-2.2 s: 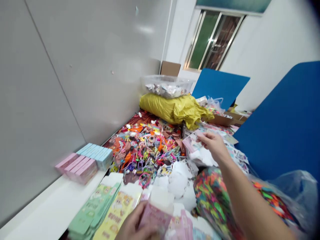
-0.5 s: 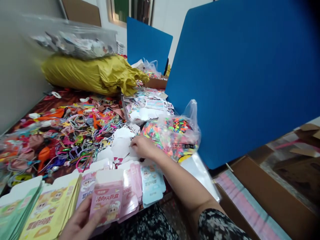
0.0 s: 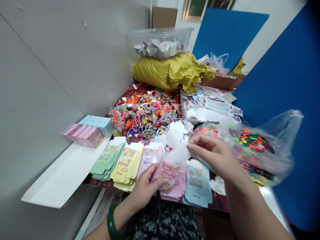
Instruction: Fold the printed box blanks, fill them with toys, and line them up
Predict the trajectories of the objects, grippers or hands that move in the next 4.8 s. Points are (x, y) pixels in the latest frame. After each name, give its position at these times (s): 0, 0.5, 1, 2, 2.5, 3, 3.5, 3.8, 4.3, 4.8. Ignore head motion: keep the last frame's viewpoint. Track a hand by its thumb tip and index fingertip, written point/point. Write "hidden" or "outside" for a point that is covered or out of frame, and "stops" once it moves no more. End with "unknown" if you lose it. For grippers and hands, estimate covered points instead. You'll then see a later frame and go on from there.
pink printed box: (169, 175) (163, 171) (166, 172) (164, 164) (172, 168) (167, 167) (158, 161) (160, 170) (147, 166) (144, 167)
small teal toy: hidden hidden hidden (228, 123) (201, 138) (172, 154) hidden hidden hidden hidden
left hand: (167, 179)/(167, 168) (162, 173)/(159, 164) (164, 172)/(160, 161) (164, 166)/(164, 156) (173, 169)/(171, 159) (169, 170)/(168, 160) (156, 170)/(157, 159) (157, 183)/(158, 169) (145, 175)/(147, 164) (142, 173)/(144, 164)
right hand: (189, 146)/(190, 150) (235, 135)/(230, 135) (251, 137)/(256, 141) (232, 124)/(234, 125) (262, 131)/(262, 133) (178, 151)/(175, 156) (160, 140)/(160, 142) (155, 131)/(153, 134) (145, 125)/(148, 128) (148, 119)/(153, 122)

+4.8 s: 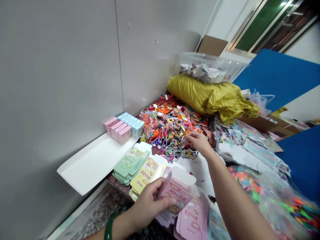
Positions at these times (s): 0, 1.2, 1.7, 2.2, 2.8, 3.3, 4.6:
pink printed box: (177, 191) (177, 158) (177, 151) (183, 152) (179, 149) (178, 147) (182, 145)
thin gold hair clip: hidden (204, 126) (216, 143) hidden hidden hidden hidden
left hand: (177, 199)/(176, 187) (173, 154)/(182, 151) (174, 145)/(182, 149) (181, 145)/(190, 151) (177, 142)/(185, 146) (177, 140)/(185, 145) (180, 138)/(187, 143)
right hand: (183, 137)/(186, 140) (199, 138)/(195, 140) (208, 145)/(201, 146) (203, 152)/(215, 134) (215, 150)/(212, 147) (185, 150)/(182, 146) (188, 147)/(183, 147)

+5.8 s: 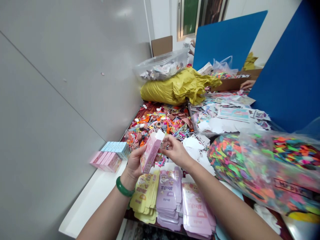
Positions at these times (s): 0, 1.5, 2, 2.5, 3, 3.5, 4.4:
pink printed box: (151, 151) (172, 185) (183, 196) (184, 195) (186, 195) (203, 205) (198, 199)
thin gold hair clip: (163, 141) (188, 160) (181, 196) hidden hidden hidden hidden
left hand: (148, 146)/(156, 147) (169, 190)/(172, 176) (181, 204)/(183, 189) (183, 206)/(184, 191) (185, 206)/(185, 187) (199, 209)/(205, 195) (198, 205)/(198, 201)
right hand: (158, 150)/(160, 143) (202, 158)/(198, 156) (213, 214)/(192, 203) (197, 191)/(190, 177) (202, 182)/(198, 174) (204, 202)/(205, 199) (208, 206)/(207, 201)

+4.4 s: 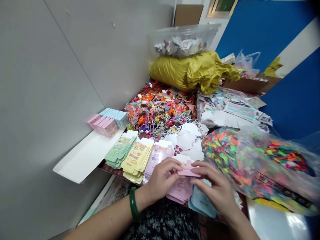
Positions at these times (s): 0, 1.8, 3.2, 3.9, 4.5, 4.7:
pink printed box: (186, 170) (102, 132) (113, 129) stops
pink printed box: (180, 189) (180, 189) (180, 189) (182, 175) (188, 172) (188, 174)
left hand: (184, 175)/(185, 172) (109, 130)/(109, 133) (177, 199)/(182, 183) (179, 198)/(181, 188) (185, 203)/(189, 191) (184, 188)/(181, 165)
right hand: (193, 177)/(192, 174) (189, 178)/(188, 172) (192, 170)/(192, 176) (192, 168)/(194, 177) (198, 167)/(200, 174) (200, 172)/(199, 175)

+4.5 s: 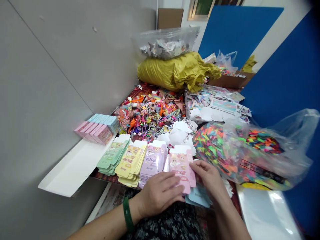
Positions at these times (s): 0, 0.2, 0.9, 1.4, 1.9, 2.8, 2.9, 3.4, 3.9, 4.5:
pink printed box: (180, 169) (179, 170) (168, 174) (164, 182) (159, 196) (159, 181) (159, 181) (163, 181) (162, 179) (173, 183)
left hand: (180, 199)/(182, 187) (177, 185)/(173, 163) (175, 186)/(177, 172) (168, 173)/(156, 154) (165, 178)/(162, 158) (167, 195)/(173, 182) (166, 195)/(171, 183) (168, 198)/(178, 184) (167, 195)/(172, 184) (165, 172)/(169, 160)
right hand: (189, 163)/(192, 169) (192, 167)/(191, 170) (181, 175)/(180, 163) (171, 170)/(171, 158) (167, 174)/(165, 175) (168, 176)/(166, 175) (167, 176)/(166, 175) (169, 174)/(165, 170) (168, 179)/(161, 169) (174, 157)/(173, 169)

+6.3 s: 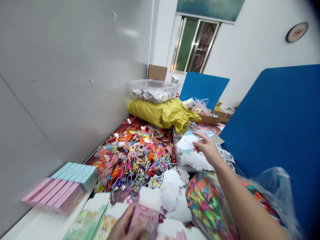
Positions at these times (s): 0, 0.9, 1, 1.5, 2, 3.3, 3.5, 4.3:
pink printed box: (146, 217) outside outside outside outside outside (155, 237) (156, 237)
pastel sticker sheet: (190, 139) outside hidden hidden hidden hidden hidden hidden
white paper card: hidden hidden hidden (182, 209) (184, 211) (170, 220) hidden hidden
left hand: (145, 221)/(144, 198) outside outside outside outside outside/(161, 228) outside/(153, 226) (151, 239)/(149, 219)
right hand: (193, 141)/(193, 135) outside (197, 235)/(192, 234) (187, 217)/(187, 205) (189, 208)/(191, 212) (179, 231)/(171, 228) (230, 201)/(225, 197) (254, 193)/(258, 197)

